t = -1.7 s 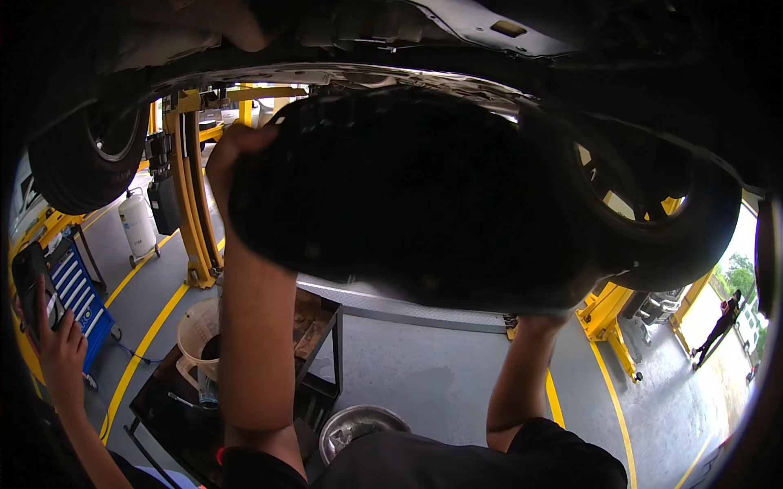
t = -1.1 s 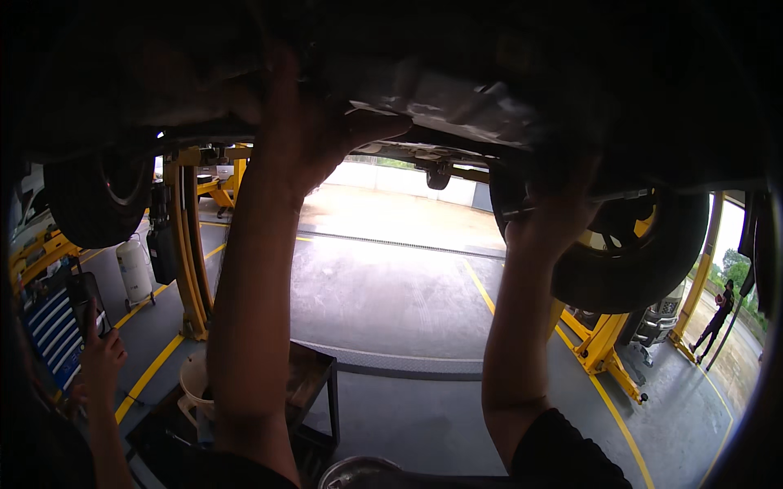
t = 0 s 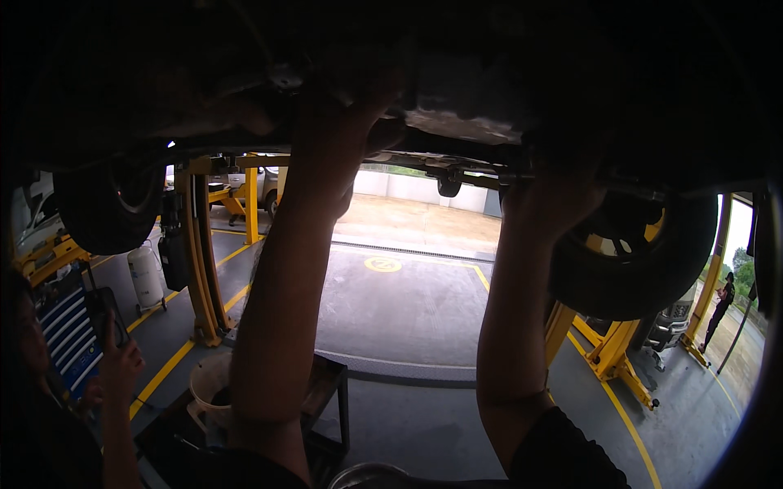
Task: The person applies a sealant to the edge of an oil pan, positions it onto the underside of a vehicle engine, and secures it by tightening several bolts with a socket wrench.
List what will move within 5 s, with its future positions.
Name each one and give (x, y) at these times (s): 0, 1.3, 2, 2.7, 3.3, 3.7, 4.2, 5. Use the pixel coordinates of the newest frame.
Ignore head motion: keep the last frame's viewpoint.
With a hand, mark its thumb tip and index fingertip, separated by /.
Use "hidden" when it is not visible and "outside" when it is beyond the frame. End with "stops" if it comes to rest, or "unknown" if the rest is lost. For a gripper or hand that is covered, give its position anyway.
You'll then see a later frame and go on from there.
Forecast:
black oil pan: (453, 79) hidden hidden (462, 123) (457, 75) (455, 79) (441, 69) (427, 70)
chrome socket wrench: (532, 181) (333, 422) (321, 384) (314, 396) stops
left hand: (374, 69)/(360, 54) (236, 296)/(230, 246) (119, 352)/(119, 326) (447, 112)/(378, 33) (461, 89)/(328, 10) (444, 97)/(311, 45) (452, 101)/(324, 43) (450, 111)/(327, 58)
right hand: (538, 123)/(595, 115) (341, 418)/(340, 420) (316, 383)/(328, 382) (344, 372)/(339, 374) (497, 265)/(488, 242) (568, 70)/(568, 58) (508, 38)/(514, 30) (503, 45)/(510, 42)

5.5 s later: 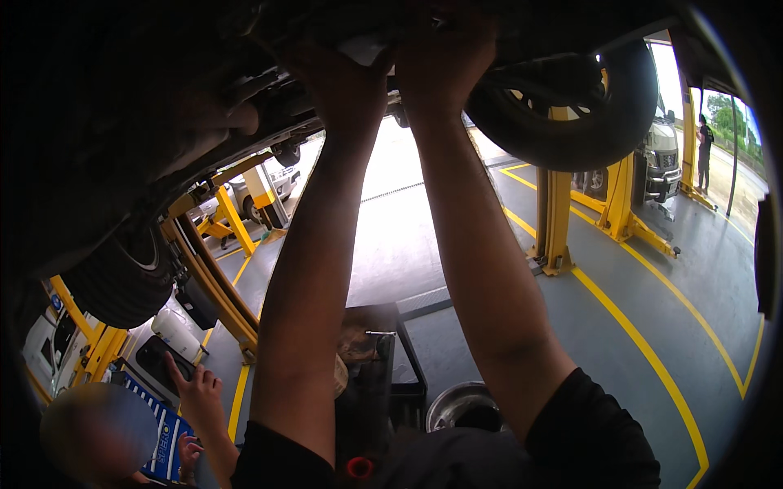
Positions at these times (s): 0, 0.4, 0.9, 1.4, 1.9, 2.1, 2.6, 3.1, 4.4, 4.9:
left hand: (392, 51)/(285, 43) (394, 43)/(283, 35) (387, 45)/(280, 43) (389, 39)/(291, 30) (389, 41)/(294, 32) (394, 39)/(296, 32) (390, 44)/(288, 30) unknown

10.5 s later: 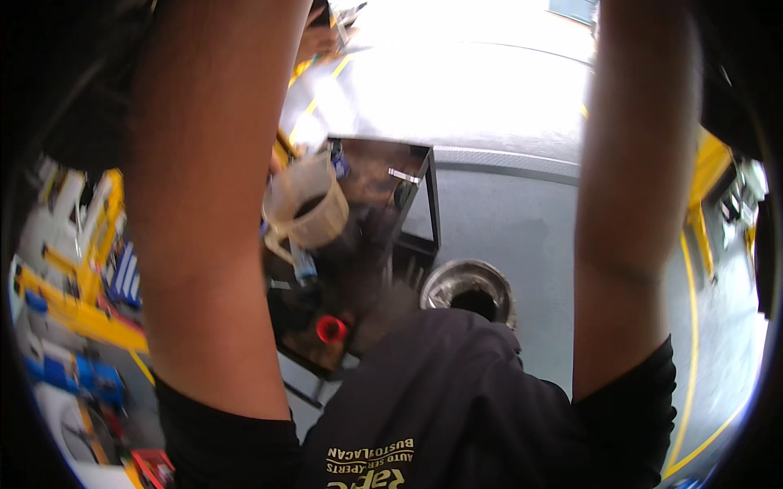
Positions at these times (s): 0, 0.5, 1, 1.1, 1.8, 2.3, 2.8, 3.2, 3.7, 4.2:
chrome socket wrench: (404, 176) (404, 176) (397, 145) (409, 113) hidden hidden hidden hidden hidden hidden

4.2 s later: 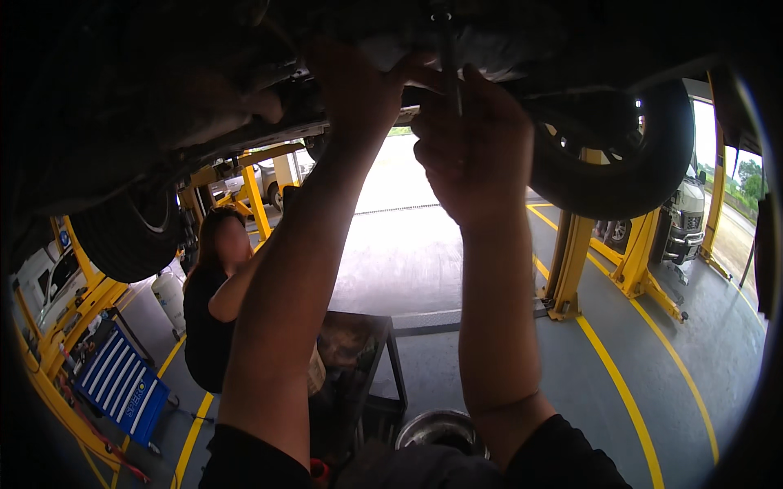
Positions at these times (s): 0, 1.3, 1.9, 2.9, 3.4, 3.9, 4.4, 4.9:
black oil pan: (414, 37) (400, 31) (393, 27) (417, 17) (442, 30) (413, 30) (401, 15) (405, 6)
chrome socket wrench: (450, 71) (435, 42) (467, 76) (411, 158) (463, 367) (460, 400) (384, 246) (361, 201)
left hand: (421, 60)/(305, 40) (423, 67)/(322, 26) (451, 76)/(348, 29) (426, 92)/(358, 30) (427, 56)/outside (408, 25)/(479, 7) (410, 27)/outside (412, 31)/outside
right hand: (440, 89)/(428, 77) (440, 74)/(431, 69) (466, 68)/(435, 47) (440, 55)/(395, 51) (451, 372)/(449, 375) (457, 406)/(458, 410) (392, 248)/(386, 248) (365, 189)/(360, 189)

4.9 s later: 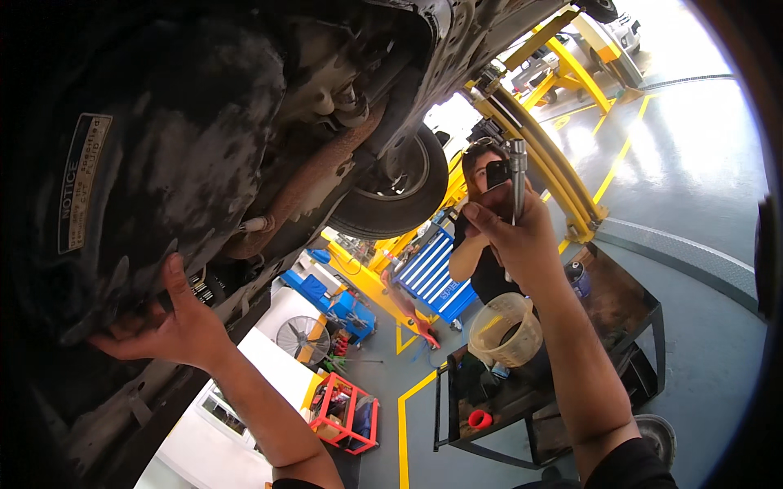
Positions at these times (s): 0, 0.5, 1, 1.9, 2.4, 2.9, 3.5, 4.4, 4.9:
black oil pan: (159, 171) (148, 171) (143, 176) (141, 177) (141, 176) (146, 172) (151, 164) (162, 161) (163, 160)
chrome socket wrench: (519, 196) (446, 127) (413, 69) (385, 67) (378, 68) (382, 64) (376, 74) (363, 82) (362, 86)
left hand: (174, 249)/(91, 321) (167, 254)/(88, 322) (162, 259)/(85, 327) (162, 262)/(88, 324) (161, 262)/(87, 324) (165, 257)/(89, 321) (170, 255)/(89, 321) (178, 251)/(94, 319) (180, 248)/(94, 315)
right hand: (473, 209)/(476, 204) (378, 164)/(382, 148) (312, 87)/(321, 74) (299, 77)/(309, 71) (297, 76)/(308, 69) (284, 76)/(296, 66) (285, 64)/(294, 63) (297, 63)/(297, 77) (303, 65)/(302, 77)

